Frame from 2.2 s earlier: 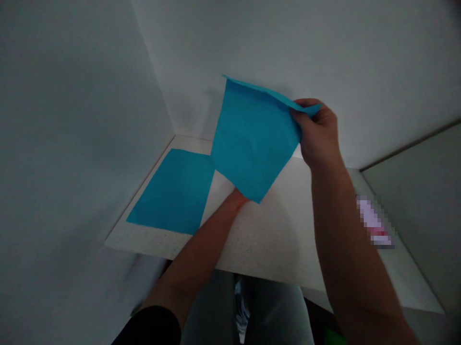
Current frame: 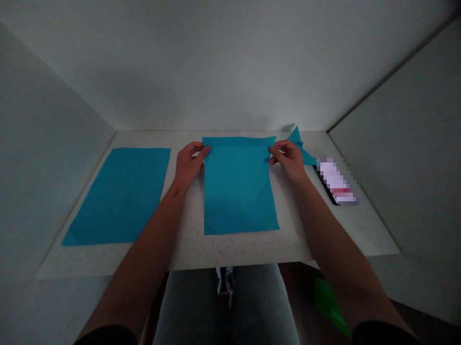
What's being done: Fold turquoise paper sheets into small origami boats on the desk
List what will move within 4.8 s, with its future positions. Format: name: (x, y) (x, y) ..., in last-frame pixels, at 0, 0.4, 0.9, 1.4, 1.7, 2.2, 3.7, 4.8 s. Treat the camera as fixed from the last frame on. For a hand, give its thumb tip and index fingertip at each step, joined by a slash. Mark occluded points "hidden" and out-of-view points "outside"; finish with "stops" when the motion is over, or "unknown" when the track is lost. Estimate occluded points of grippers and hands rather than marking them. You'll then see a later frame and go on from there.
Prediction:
turquoise origami paper sheet: (238, 185) (243, 173) (241, 176) (241, 151) (245, 152) (239, 171) (236, 170) (243, 180)
left hand: (211, 148)/(207, 150) (209, 144)/(204, 146) (210, 144)/(204, 142) (217, 152)/(213, 153) (215, 150)/(214, 152) (217, 155)/(214, 153) (233, 177)/(229, 174) (230, 178)/(218, 161)
right hand: (269, 148)/(274, 148) (273, 146)/(278, 145) (263, 156)/(267, 159) (264, 156)/(261, 148) (271, 149)/(269, 151) (263, 156)/(263, 154) (241, 182)/(240, 180) (237, 191)/(237, 166)

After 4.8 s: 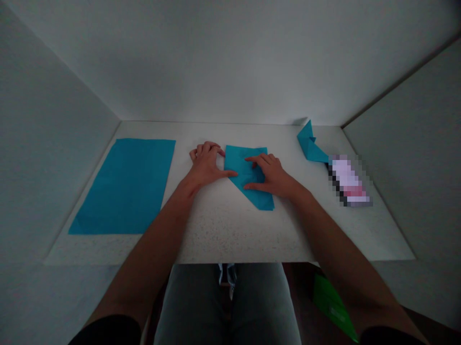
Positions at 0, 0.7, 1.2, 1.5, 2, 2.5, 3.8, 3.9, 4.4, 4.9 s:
turquoise origami paper sheet: (249, 175) (253, 180) (249, 182) (246, 182) (247, 171) (248, 170) (248, 166) (248, 164) (250, 160) (251, 156)
left hand: (236, 173)/(224, 155) (236, 175)/(240, 173) (238, 176)/(239, 171) (238, 177)/(242, 174) (239, 185)/(239, 173) (236, 183)/(245, 174) (237, 177)/(242, 175) (239, 172)/(239, 172) (231, 161)/(232, 159) (232, 157)/(230, 152)
right hand: (243, 187)/(243, 161) (255, 169)/(250, 156) (253, 174)/(253, 159) (253, 178)/(253, 165) (258, 192)/(251, 172) (257, 188)/(249, 174) (257, 183)/(249, 171) (260, 176)/(255, 173) (268, 163)/(269, 163) (268, 160)/(273, 159)

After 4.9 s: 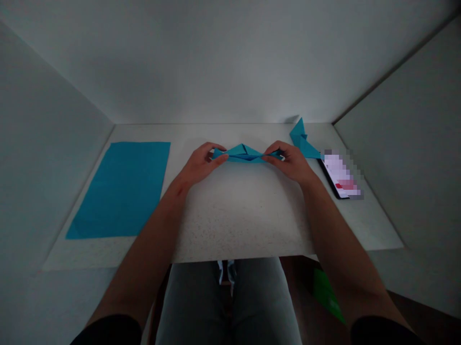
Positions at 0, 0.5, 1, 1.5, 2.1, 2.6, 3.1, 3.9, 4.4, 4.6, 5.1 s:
turquoise origami paper sheet: (245, 154) (243, 154) (242, 151) (241, 145) (240, 144) (241, 148) (245, 143) (247, 159) (245, 171) stops
left hand: (226, 157)/(225, 152) (224, 161)/(223, 149) (225, 161)/(226, 151) (221, 153)/(221, 146) (228, 159)/(223, 147) (223, 148)/(220, 152) (221, 145)/(216, 148) (217, 156)/(222, 151) (221, 173)/(223, 169) (222, 172)/(221, 171) (224, 174)/(220, 155)
right hand: (262, 158)/(266, 157) (261, 162)/(263, 161) (261, 162)/(261, 160) (265, 158)/(265, 142) (267, 161)/(262, 144) (264, 162)/(263, 147) (271, 147)/(274, 147) (274, 151)/(272, 148) (272, 172)/(267, 168) (269, 172)/(269, 172) (266, 169)/(262, 149)

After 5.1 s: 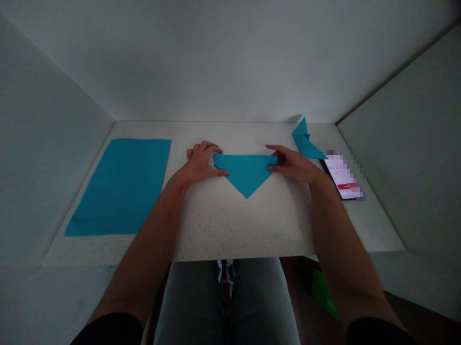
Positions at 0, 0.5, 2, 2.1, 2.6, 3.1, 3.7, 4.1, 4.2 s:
turquoise origami paper sheet: (247, 172) (247, 162) (248, 138) (248, 139) (246, 139) (247, 143) (239, 153) (247, 151) (252, 152)
left hand: (225, 173)/(221, 154) (226, 159)/(218, 155) (225, 146)/(215, 143) (226, 147)/(217, 145) (226, 151)/(222, 143) (228, 156)/(225, 148) (238, 165)/(232, 140) (246, 172)/(240, 151) (244, 166)/(238, 147)
right hand: (268, 169)/(264, 148) (271, 154)/(273, 151) (272, 146)/(277, 143) (273, 145)/(277, 143) (269, 154)/(269, 142) (272, 144)/(269, 140) (251, 163)/(248, 146) (249, 155)/(250, 145) (252, 154)/(253, 159)

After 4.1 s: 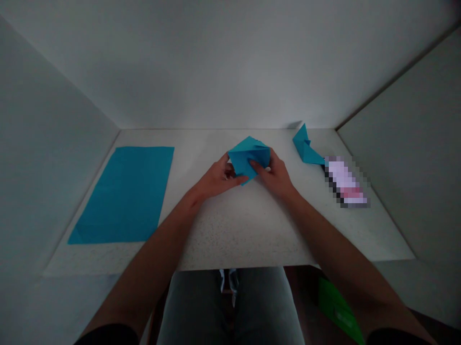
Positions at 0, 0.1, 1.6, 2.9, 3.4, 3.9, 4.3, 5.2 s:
turquoise origami paper sheet: (249, 157) (253, 158) (247, 163) (246, 161) (248, 163) (238, 160) (244, 170) (247, 164)
left hand: (248, 178)/(242, 158) (246, 172)/(239, 153) (230, 158)/(232, 154) (234, 157)/(231, 151) (238, 165)/(235, 162) (242, 167)/(235, 161) (249, 182)/(246, 164) (248, 180)/(240, 168)
right hand: (251, 162)/(251, 152) (253, 160)/(255, 165) (260, 160)/(260, 153) (260, 160)/(257, 154) (260, 161)/(259, 160) (251, 169)/(257, 159) (244, 178)/(248, 161) (249, 174)/(245, 158)

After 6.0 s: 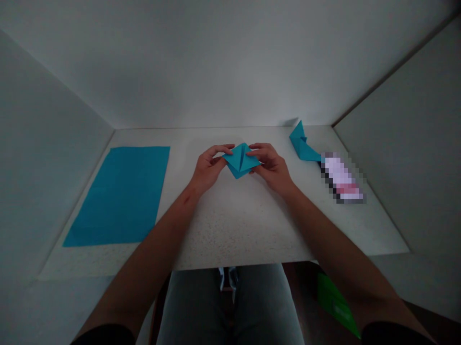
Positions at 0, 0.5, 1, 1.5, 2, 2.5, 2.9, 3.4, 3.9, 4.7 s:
turquoise origami paper sheet: (241, 161) (243, 163) (244, 169) (242, 147) (243, 158) (236, 157) (230, 158) (221, 159) (263, 143) (277, 152)
left hand: (233, 156)/(230, 155) (237, 165)/(233, 151) (238, 160)/(231, 161) (208, 139)/(204, 144) (236, 159)/(231, 160) (225, 149)/(219, 147) (201, 136)/(205, 143) (189, 133)/(199, 139) (177, 134)/(194, 136) unknown
right hand: (248, 167)/(246, 155) (247, 166)/(249, 146) (250, 158)/(253, 161) (272, 142)/(275, 146) (253, 160)/(260, 155) (260, 151)/(254, 160) (254, 162)/(245, 155) (245, 177)/(239, 176) (286, 161)/(280, 158) (155, 166)/(162, 152)

